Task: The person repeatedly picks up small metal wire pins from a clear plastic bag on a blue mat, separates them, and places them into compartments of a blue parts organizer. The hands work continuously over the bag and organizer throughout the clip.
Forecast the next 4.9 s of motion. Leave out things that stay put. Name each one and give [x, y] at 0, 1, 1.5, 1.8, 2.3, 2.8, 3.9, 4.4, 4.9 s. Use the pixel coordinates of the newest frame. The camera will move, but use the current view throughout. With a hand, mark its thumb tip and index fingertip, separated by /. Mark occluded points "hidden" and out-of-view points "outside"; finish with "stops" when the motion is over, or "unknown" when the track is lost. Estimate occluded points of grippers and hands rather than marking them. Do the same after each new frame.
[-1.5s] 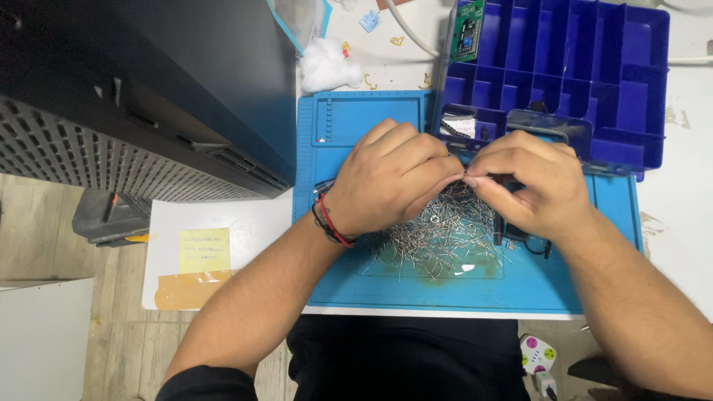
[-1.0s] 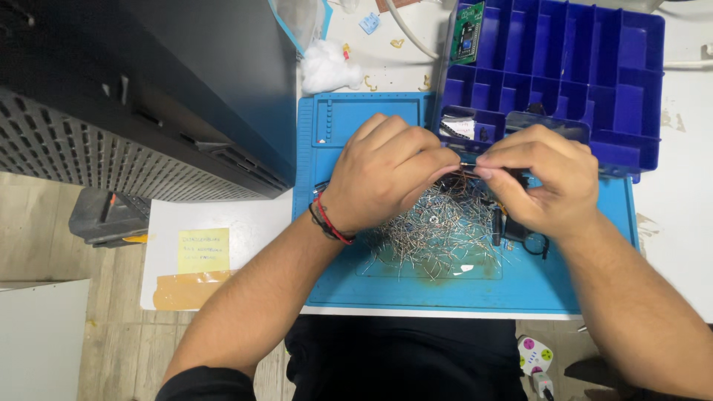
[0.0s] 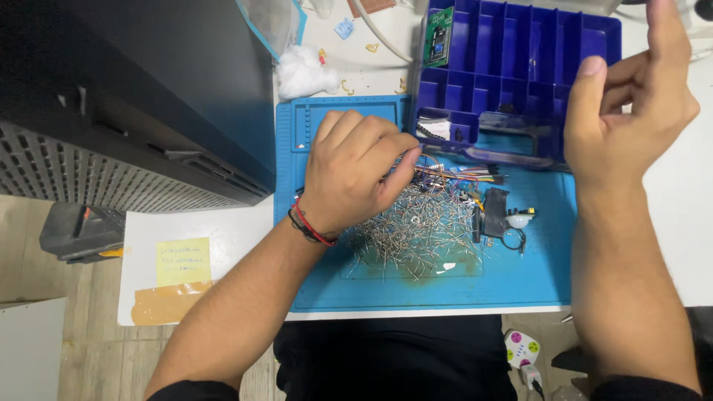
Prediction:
small resistor with wire leads: [552, 52] [531, 63] stops
small resistor with wire leads: hidden hidden hidden [440, 187] [442, 173] stops
left hand: [417, 147]/[411, 149] [415, 150]/[406, 152] [425, 167]/[415, 165] [439, 192]/[432, 174] [434, 173]/[433, 168] [429, 169]/[436, 170] [433, 173]/[428, 179] [435, 171]/[444, 171] [433, 170]/[438, 169]
right hand: [595, 55]/outside [413, 233]/[409, 232] [420, 221]/[427, 224] [448, 182]/[455, 189] [444, 173]/[453, 172] [442, 173]/[448, 172] [442, 176]/[452, 174] [439, 171]/[446, 170] [439, 168]/[446, 169]

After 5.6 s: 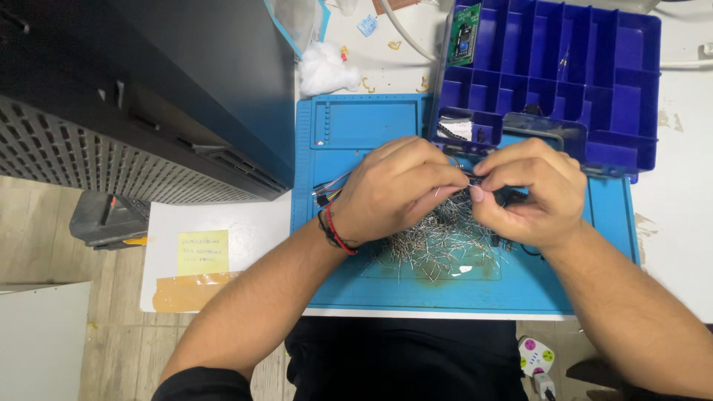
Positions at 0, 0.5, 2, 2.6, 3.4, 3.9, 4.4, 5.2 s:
small resistor with wire leads: [470, 186] [470, 184] [467, 184] [463, 172] [461, 168] [461, 169] [465, 165] [463, 161]
left hand: [456, 181]/[466, 178] [457, 183]/[463, 178] [462, 184]/[457, 173] [455, 165]/[456, 155] [449, 160]/[456, 162] [449, 159]/[456, 163] [442, 155]/[454, 161] [454, 158]/[451, 148]
right hand: [465, 181]/[481, 188] [473, 178]/[489, 182] [468, 179]/[483, 185] [466, 170]/[485, 169] [464, 166]/[473, 165] [463, 167]/[468, 166] [469, 159]/[481, 164] [475, 157]/[484, 158]

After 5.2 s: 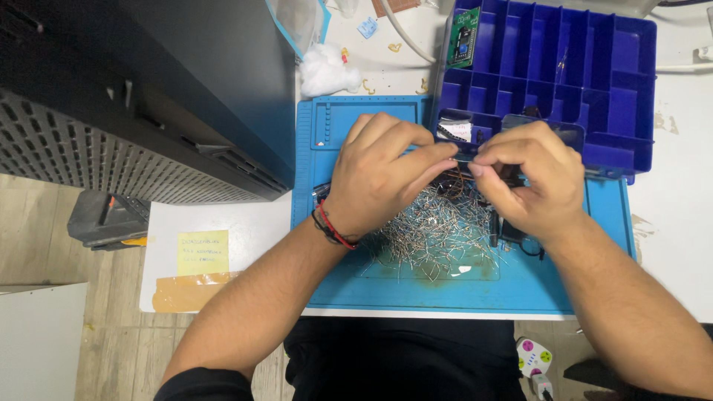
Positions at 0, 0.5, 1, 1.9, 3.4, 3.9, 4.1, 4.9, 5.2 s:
small resistor with wire leads: [463, 162] [597, 46] hidden hidden hidden hidden hidden hidden hidden
small resistor with wire leads: hidden hidden hidden hidden [464, 174] [468, 179] [471, 177] [474, 182] [475, 190]
left hand: [454, 158]/[451, 148] [454, 160]/[450, 153] [427, 152]/[443, 145] [425, 159]/[438, 171] [458, 179]/[454, 175] [464, 179]/[461, 174] [462, 179]/[464, 175] [465, 186]/[468, 177] [466, 190]/[472, 180]
right hand: [475, 158]/[484, 159] [608, 61]/[612, 65] [529, 106]/[528, 84] [464, 208]/[471, 208] [480, 173]/[480, 176] [473, 179]/[478, 178] [472, 177]/[484, 173] [472, 180]/[486, 178] [475, 184]/[484, 189]

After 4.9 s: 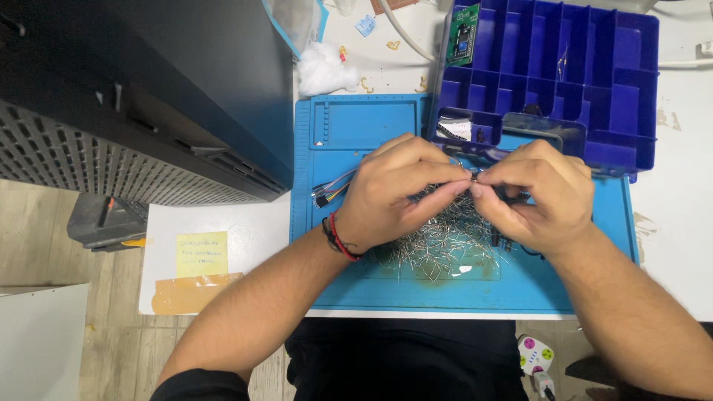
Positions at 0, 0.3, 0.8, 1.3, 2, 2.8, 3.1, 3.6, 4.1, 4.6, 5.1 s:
right hand: [472, 180]/[487, 178] [475, 183]/[484, 189] [476, 187]/[485, 192] [472, 182]/[481, 185] [473, 181]/[478, 179] [468, 188]/[475, 189] [474, 181]/[480, 177] [471, 174]/[479, 170] [468, 182]/[481, 180] [471, 187]/[481, 187] [483, 172]/[494, 173]

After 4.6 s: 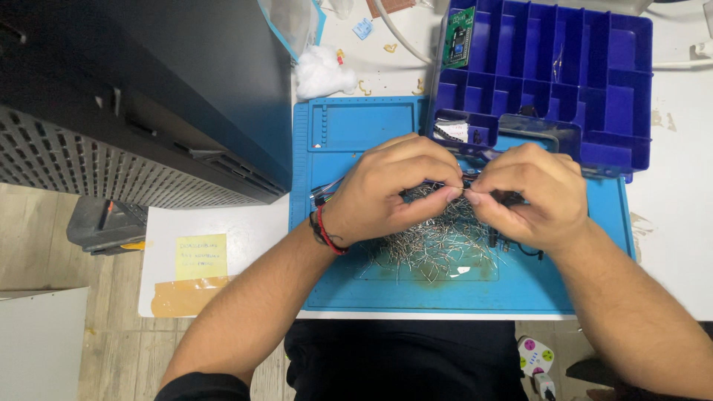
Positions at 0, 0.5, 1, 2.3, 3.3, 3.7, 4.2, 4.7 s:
small resistor with wire leads: [463, 189] [468, 176] [593, 60] hidden hidden hidden hidden hidden
small resistor with wire leads: hidden hidden hidden hidden hidden hidden [477, 179] [471, 164]
left hand: [460, 191]/[459, 186] [453, 179]/[453, 170] [444, 157]/[445, 149] [448, 171]/[398, 191] [447, 166]/[403, 190] [445, 167]/[401, 191] [459, 191]/[459, 161] [458, 172]/[457, 168]
right hand: [468, 188]/[478, 188] [480, 173]/[490, 174] [598, 68]/[607, 83] [458, 216]/[461, 226] [447, 212]/[449, 197] [452, 200]/[454, 196] [491, 168]/[493, 168] [487, 167]/[493, 164]

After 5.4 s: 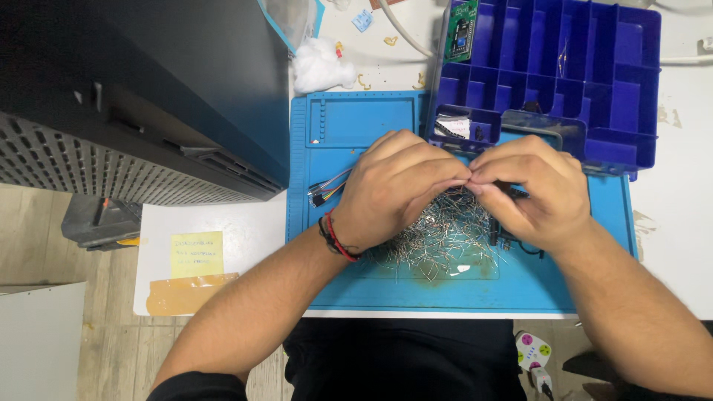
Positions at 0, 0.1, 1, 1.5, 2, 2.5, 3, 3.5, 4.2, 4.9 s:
left hand: [458, 179]/[466, 175] [456, 180]/[464, 174] [458, 175]/[465, 166] [454, 169]/[467, 160] [460, 177]/[465, 169] [465, 181]/[466, 159] [449, 170]/[450, 170] [464, 176]/[467, 169] [462, 172]/[454, 162] [456, 172]/[454, 167]
right hand: [469, 179]/[478, 175] [470, 180]/[476, 177] [469, 174]/[480, 172] [471, 171]/[491, 173] [479, 173]/[498, 179] [486, 171]/[504, 178] [465, 163]/[469, 161] [456, 166]/[456, 170] [454, 182]/[476, 163] [471, 170]/[472, 168]

